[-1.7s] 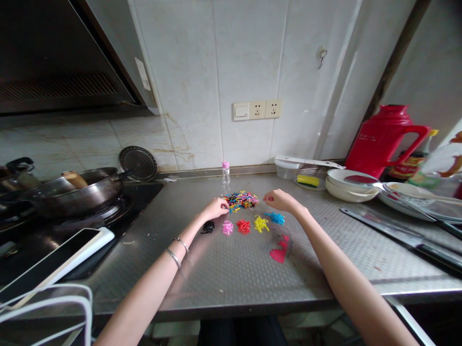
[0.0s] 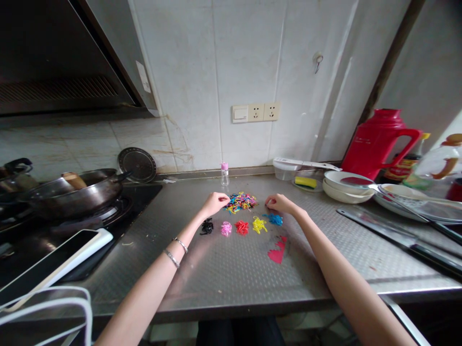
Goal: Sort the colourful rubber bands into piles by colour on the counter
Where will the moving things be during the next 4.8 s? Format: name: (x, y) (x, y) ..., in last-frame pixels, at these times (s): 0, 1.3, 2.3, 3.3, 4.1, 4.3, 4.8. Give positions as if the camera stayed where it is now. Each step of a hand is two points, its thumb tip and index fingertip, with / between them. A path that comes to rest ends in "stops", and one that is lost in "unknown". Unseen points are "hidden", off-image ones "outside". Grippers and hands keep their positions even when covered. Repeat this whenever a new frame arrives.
pink rubber band: hidden hidden (254, 198) (256, 198) (241, 202) (228, 219) (227, 222)
left hand: (230, 201)/(231, 203) (230, 196)/(235, 195) (210, 202)/(215, 200) stops
right hand: (270, 206)/(266, 206) (269, 205)/(267, 205) (261, 205)/(255, 199) (258, 200)/(257, 200) (243, 205)/(241, 206) (230, 218)/(228, 219) (231, 222)/(226, 221)

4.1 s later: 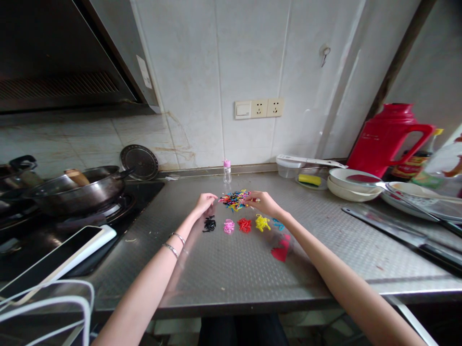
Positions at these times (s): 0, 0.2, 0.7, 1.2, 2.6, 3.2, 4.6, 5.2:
pink rubber band: (243, 200) (230, 216) (229, 219) hidden hidden hidden hidden hidden
pink rubber band: hidden hidden hidden (220, 202) (220, 199) (228, 220) hidden hidden
pink rubber band: hidden hidden hidden hidden (256, 199) (253, 202) (230, 219) hidden
left hand: (213, 200)/(218, 199) (213, 200)/(218, 199) (213, 200)/(218, 200) (221, 202)/(220, 203) (221, 199)/(221, 201) (226, 221)/(225, 222) (221, 203)/(222, 206) (228, 209)/(230, 205)
right hand: (246, 202)/(244, 204) (233, 216)/(230, 217) (234, 220)/(229, 219) (258, 200)/(255, 201) (260, 201)/(258, 204) (254, 207)/(254, 207) (236, 219)/(232, 221) (259, 199)/(257, 200)

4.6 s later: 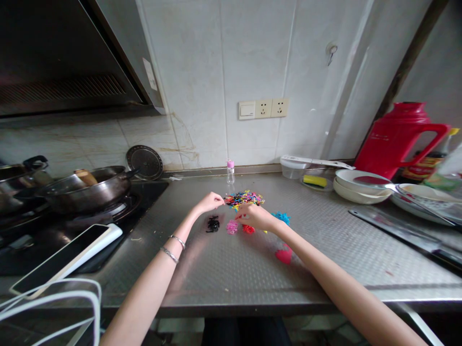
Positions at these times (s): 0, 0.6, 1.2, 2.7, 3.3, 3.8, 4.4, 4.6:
yellow rubber band: hidden (233, 206) (233, 203) (232, 202) (265, 220) hidden hidden hidden
left hand: (225, 203)/(225, 207) (231, 209)/(233, 206) (231, 205)/(232, 208) (232, 203)/(233, 203) (264, 221)/(265, 219) (233, 198)/(237, 196) (222, 199)/(227, 197) unknown
right hand: (239, 220)/(236, 222) (262, 200)/(261, 201) stops

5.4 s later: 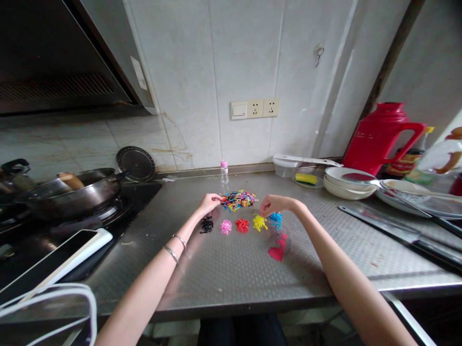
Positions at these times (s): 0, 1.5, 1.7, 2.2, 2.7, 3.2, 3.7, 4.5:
blue rubber band: (225, 200) (237, 201) (257, 207) (271, 207) hidden hidden hidden hidden
left hand: (220, 202)/(224, 200) (237, 201)/(238, 203) (257, 207)/(257, 209) (268, 208)/(269, 206) (217, 194)/(220, 195) (214, 197)/(216, 197) (217, 198)/(218, 199) (231, 211)/(232, 211)
right hand: (265, 215)/(264, 217) (269, 201)/(266, 203) (270, 200)/(267, 201) (270, 199)/(267, 200) (261, 201)/(258, 198) (259, 201)/(258, 201) (263, 205)/(260, 208) (259, 206)/(252, 208)

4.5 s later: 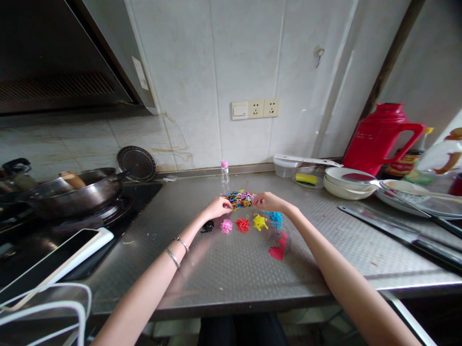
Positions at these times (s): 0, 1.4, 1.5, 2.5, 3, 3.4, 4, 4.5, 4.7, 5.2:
yellow rubber band: (233, 209) (232, 207) (232, 207) (248, 210) (253, 207) hidden hidden hidden hidden hidden
pink rubber band: hidden hidden hidden hidden hidden hidden (253, 198) (254, 195) (252, 194) (227, 219)
left hand: (232, 210)/(233, 211) (229, 209)/(233, 210) (229, 209)/(233, 210) (247, 211)/(248, 214) (250, 208)/(252, 209) (217, 191)/(219, 193) (216, 193)/(218, 195) (217, 194)/(219, 196) (218, 194)/(219, 196) (220, 197)/(222, 200)
right hand: (260, 206)/(253, 207) (260, 206)/(257, 210) (260, 206)/(257, 210) (262, 203)/(258, 207) (262, 202)/(258, 205) (260, 199)/(257, 198) (255, 200)/(255, 200) (256, 196)/(256, 197) (254, 194)/(253, 195) (230, 223)/(228, 224)

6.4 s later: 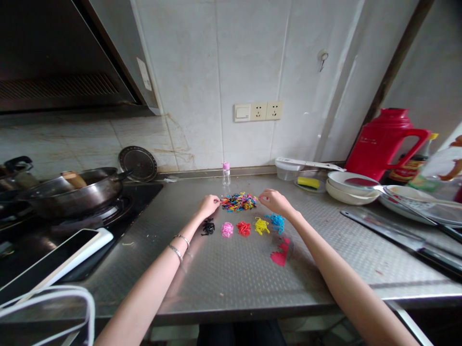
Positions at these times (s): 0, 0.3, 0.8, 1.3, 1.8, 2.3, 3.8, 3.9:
red rubber band: (220, 201) (217, 197) (243, 221) (242, 223) hidden hidden hidden hidden
left hand: (221, 202)/(221, 203) (218, 198)/(219, 199) (242, 223)/(243, 225) (240, 221)/(240, 223) (233, 208)/(228, 215) (231, 207)/(229, 212) (228, 211)/(229, 212) (228, 211)/(229, 212)

